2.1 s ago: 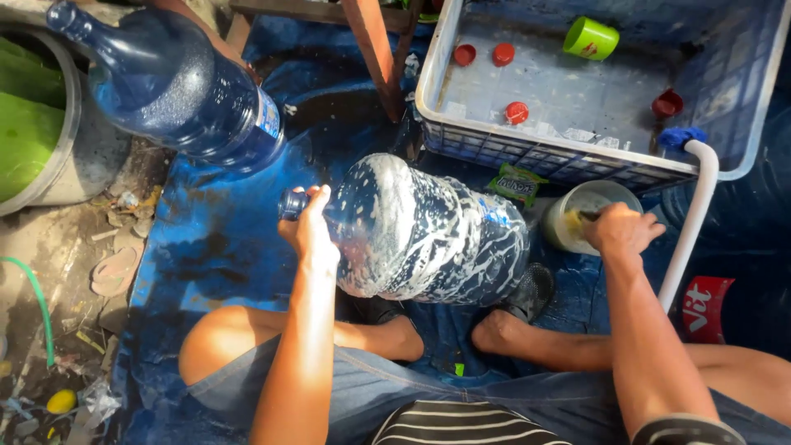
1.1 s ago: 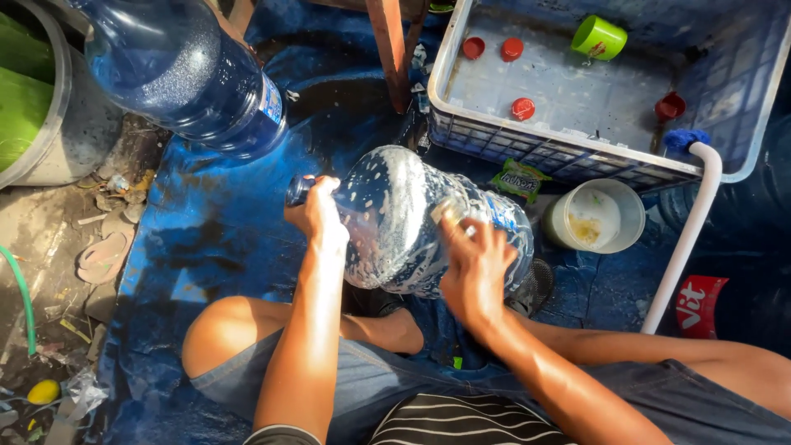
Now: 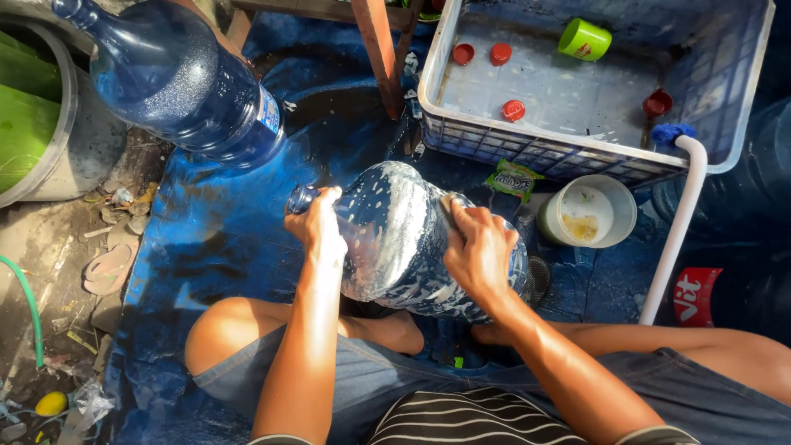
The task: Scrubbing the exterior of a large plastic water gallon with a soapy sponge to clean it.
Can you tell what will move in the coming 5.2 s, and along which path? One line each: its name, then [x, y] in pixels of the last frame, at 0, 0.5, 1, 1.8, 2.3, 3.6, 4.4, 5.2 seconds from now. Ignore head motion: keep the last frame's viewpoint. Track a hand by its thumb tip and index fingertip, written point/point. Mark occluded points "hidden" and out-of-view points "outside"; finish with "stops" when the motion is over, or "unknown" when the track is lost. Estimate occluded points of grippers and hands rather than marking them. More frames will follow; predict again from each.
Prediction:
soapy clear blue water gallon: [418, 241] [423, 233] [422, 240] [431, 226] [418, 224] [417, 230] stops
small scrub brush: [450, 210] [460, 212] [452, 209] [576, 224] [474, 215] [478, 223] [459, 278] [581, 218]
left hand: [342, 190]/[313, 192] [346, 199]/[322, 186] [347, 211]/[325, 195] [354, 211]/[329, 191] [318, 191]/[296, 197] [323, 198]/[303, 197] [321, 198]/[304, 194] [322, 180]/[305, 187]
right hand: [451, 235]/[449, 202] [454, 241]/[459, 208] [446, 234]/[450, 200] [574, 228]/[584, 223] [467, 233]/[477, 202] [486, 243]/[477, 223] [481, 293]/[453, 285] [591, 221]/[590, 220]

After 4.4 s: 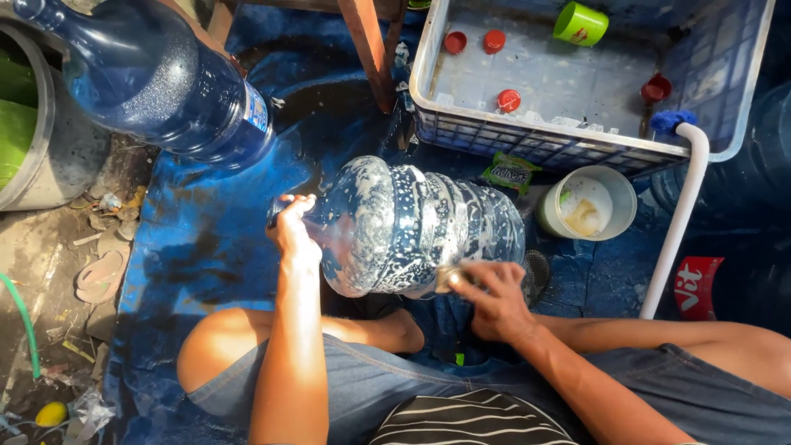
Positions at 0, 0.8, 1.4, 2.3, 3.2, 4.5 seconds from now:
soapy clear blue water gallon: [410, 230] [413, 229] [409, 224] [414, 233] [421, 249] [407, 238]
small scrub brush: [450, 277] [568, 212] [437, 251] [434, 223] [466, 245] [436, 266]
left hand: [308, 202]/[291, 198] [308, 184]/[291, 192] [302, 199]/[284, 208] [319, 193]/[294, 195] [332, 208]/[312, 194] [298, 214]/[303, 210]
right hand: [472, 291]/[445, 284] [578, 214]/[577, 213] [418, 270]/[434, 244] [453, 245]/[431, 220] [486, 263]/[463, 244] [421, 295]/[431, 266]

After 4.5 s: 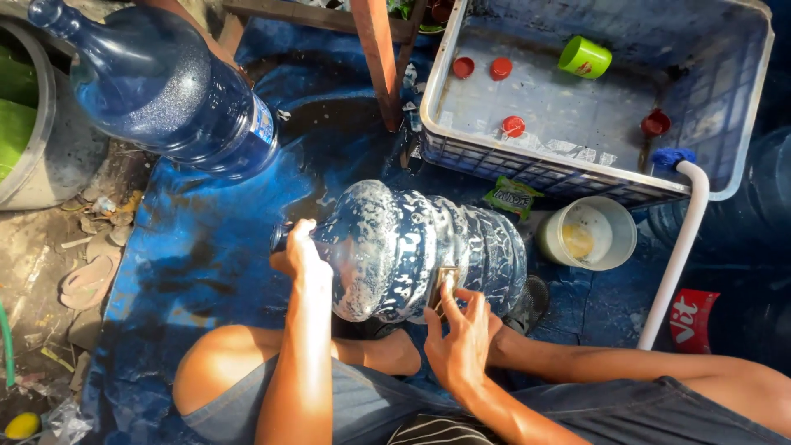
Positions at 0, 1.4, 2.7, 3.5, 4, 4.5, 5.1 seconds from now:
soapy clear blue water gallon: [414, 253] [409, 237] [340, 220] [340, 249] [345, 256] [334, 254] [361, 245]
small scrub brush: [444, 286] [596, 229] [582, 238] [521, 226] [494, 208] [482, 220] [427, 214]
left hand: [306, 224]/[311, 220] [284, 221]/[260, 202] [170, 238]/[124, 217] [228, 227]/[190, 202] [237, 249]/[203, 222] [277, 236]/[245, 216] [302, 236]/[262, 222]
right hand: [428, 314]/[439, 285] [601, 250]/[601, 236] [592, 230]/[604, 228] [560, 222]/[523, 214] [523, 216]/[489, 195] [502, 224]/[479, 200] [422, 250]/[428, 206]

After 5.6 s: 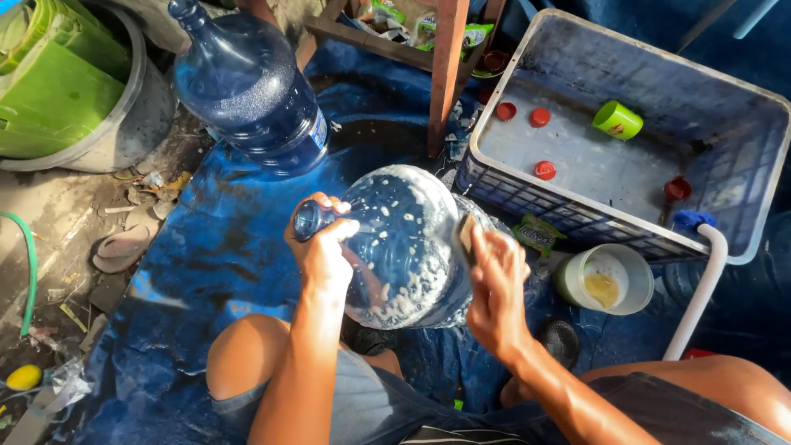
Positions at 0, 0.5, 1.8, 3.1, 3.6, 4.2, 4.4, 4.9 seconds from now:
soapy clear blue water gallon: [418, 250] [412, 259] [485, 286] [423, 253] [403, 263] [401, 264] [412, 261] [418, 264]
small scrub brush: [468, 236] [459, 245] hidden [452, 263] [458, 247] [467, 248] [447, 278] [454, 242]
left hand: [361, 224]/[330, 209] [363, 230]/[348, 210] [275, 279]/[247, 247] [337, 209]/[316, 208] [341, 213]/[322, 206] [353, 213]/[334, 211] [343, 214]/[318, 214] [351, 212]/[326, 209]
right hand: [475, 267]/[468, 225] [482, 286]/[459, 241] [587, 237]/[577, 213] [444, 293]/[451, 257] [456, 272]/[460, 255] [467, 257]/[473, 259] [430, 294]/[442, 274] [450, 264]/[455, 239]

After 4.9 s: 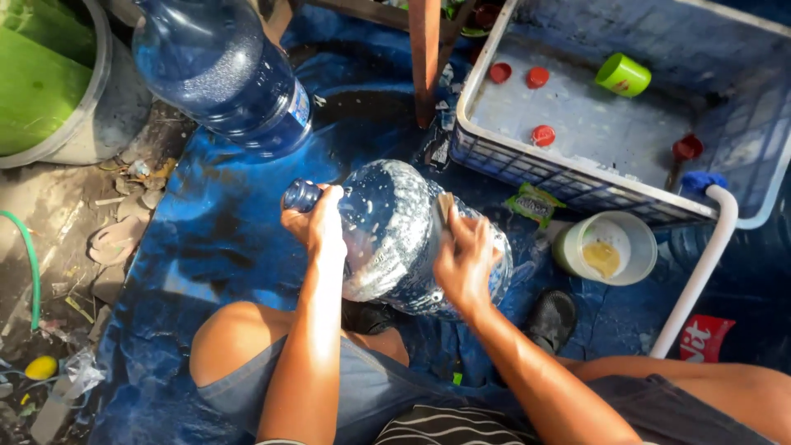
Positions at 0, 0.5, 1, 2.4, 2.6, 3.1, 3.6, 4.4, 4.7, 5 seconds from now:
soapy clear blue water gallon: [410, 237] [412, 241] [413, 242] [413, 211] [414, 219] [410, 210] [417, 212] [419, 206] [430, 216] [444, 225]
small scrub brush: [445, 213] [467, 221] [603, 253] [481, 221] [483, 225] [487, 222] [453, 271] [433, 277] [518, 191] [586, 228]
left hand: [338, 188]/[311, 187] [339, 189]/[314, 186] [332, 188]/[317, 186] [359, 150]/[343, 147] [363, 155]/[349, 154] [349, 148]/[336, 151] [339, 149]/[319, 154] [328, 150]/[306, 156] [360, 158]/[338, 153] [461, 208]/[447, 184]
right hand: [442, 236]/[447, 209] [474, 243]/[466, 218] [609, 253]/[628, 252] [478, 241]/[483, 214] [482, 247]/[486, 219] [482, 241]/[489, 214] [461, 285]/[445, 272] [451, 295]/[426, 283] [542, 224]/[516, 186] [621, 244]/[585, 215]

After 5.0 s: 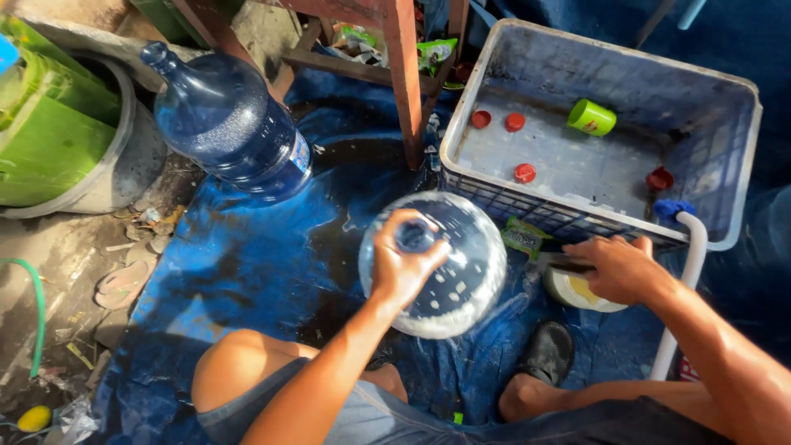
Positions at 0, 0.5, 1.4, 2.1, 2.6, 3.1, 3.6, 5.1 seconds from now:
soapy clear blue water gallon: [433, 265] [444, 286] [444, 286] [439, 282] [390, 263] [387, 264] [410, 276] [414, 278]
small scrub brush: [566, 261] [590, 268] [584, 274] [585, 285] [592, 281] [588, 281] [576, 277] [450, 240]
left hand: [442, 248]/[427, 227] [230, 253]/[226, 157] [272, 240]/[265, 240] [457, 261]/[455, 258] [316, 222]/[293, 217] [318, 209]/[299, 212] [332, 226]/[317, 212] [342, 226]/[318, 223]
right hand: [600, 275]/[565, 249] [626, 280]/[583, 250] [614, 283]/[583, 266] [593, 293]/[594, 293] [603, 281]/[617, 279] [605, 291]/[607, 277] [591, 295]/[583, 274] [457, 264]/[452, 236]

